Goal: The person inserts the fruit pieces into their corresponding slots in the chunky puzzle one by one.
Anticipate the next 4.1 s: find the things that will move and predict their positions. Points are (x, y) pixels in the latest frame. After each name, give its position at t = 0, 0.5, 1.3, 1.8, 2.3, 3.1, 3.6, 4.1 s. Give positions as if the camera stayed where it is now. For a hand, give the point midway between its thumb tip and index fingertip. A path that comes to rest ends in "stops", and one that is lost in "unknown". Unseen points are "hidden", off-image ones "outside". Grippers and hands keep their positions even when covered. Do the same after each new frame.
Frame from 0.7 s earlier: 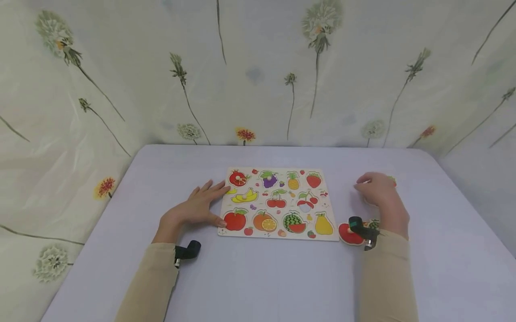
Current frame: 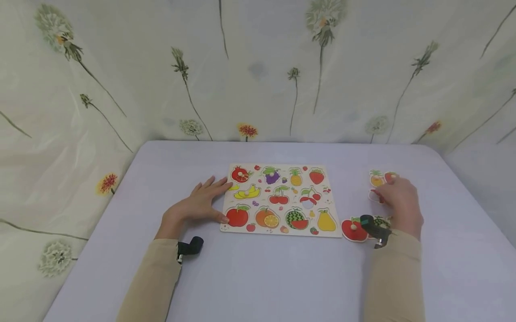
red lychee puzzle piece: hidden (376, 195) (360, 194) (344, 191) (328, 196) (309, 198) stops
right hand: (385, 192) (386, 194) (367, 189) (350, 188) (334, 191) (317, 194) (317, 194) (317, 189)

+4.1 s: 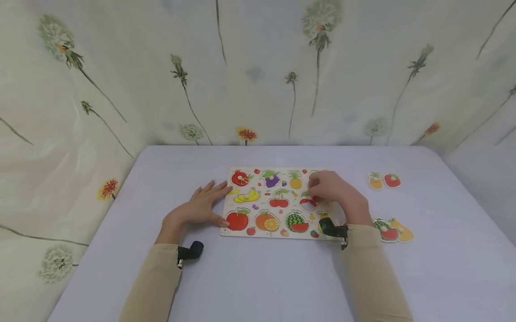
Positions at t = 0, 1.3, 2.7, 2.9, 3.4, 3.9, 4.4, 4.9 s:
pineapple puzzle piece: (376, 181) (374, 179) (350, 178) (337, 179) (316, 180) (306, 178) (297, 180) (294, 179)
right hand: (317, 192) (381, 177) (354, 178) (343, 179) (324, 180) (313, 181) (304, 179) (300, 178)

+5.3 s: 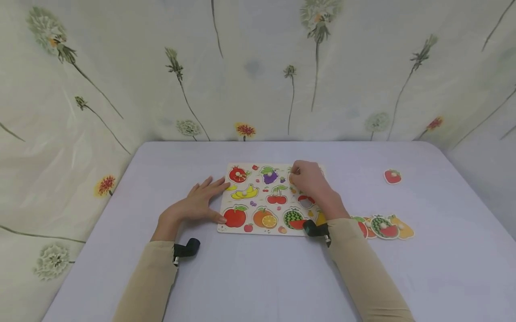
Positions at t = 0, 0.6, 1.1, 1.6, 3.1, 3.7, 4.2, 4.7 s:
strawberry puzzle piece: (393, 176) (393, 176) (393, 176) (393, 176) hidden hidden (371, 177) (350, 172)
right hand: (299, 175) (316, 167) (333, 163) (360, 162) (396, 176) (389, 179) (378, 178) (357, 173)

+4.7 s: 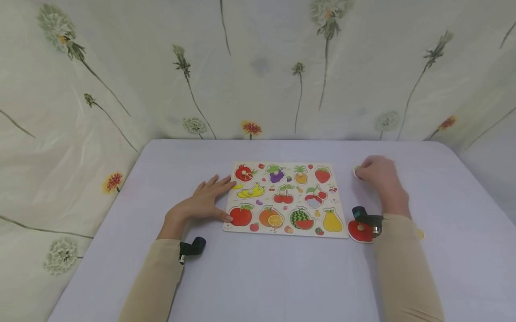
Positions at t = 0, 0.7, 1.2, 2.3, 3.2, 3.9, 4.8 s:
strawberry puzzle piece: (359, 173) (328, 175) (323, 175) stops
right hand: (365, 174) (337, 174) (329, 174) (328, 174) (329, 178) (343, 191) (362, 223)

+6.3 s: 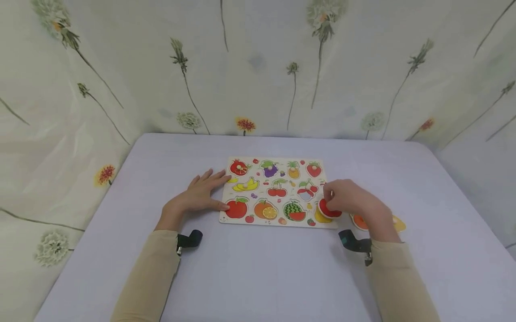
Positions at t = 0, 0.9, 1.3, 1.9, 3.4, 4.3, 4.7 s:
red apple puzzle piece: (330, 207) (295, 203) (280, 200) (251, 205) (234, 208) stops
right hand: (334, 205) (300, 202) (286, 201) (258, 204) (240, 205) (276, 202) (306, 199)

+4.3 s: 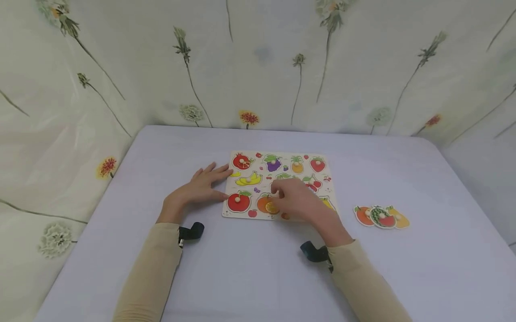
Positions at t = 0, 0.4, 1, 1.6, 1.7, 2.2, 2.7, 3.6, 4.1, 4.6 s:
orange fruit puzzle piece: (364, 216) (364, 216) (364, 216) (364, 216) (364, 216) (366, 216) (363, 213) (338, 203) (323, 204) (305, 205)
right hand: (280, 198) (310, 195) (346, 196) (370, 209) (373, 212) (373, 214) (369, 212) (343, 204) (329, 204) (313, 205)

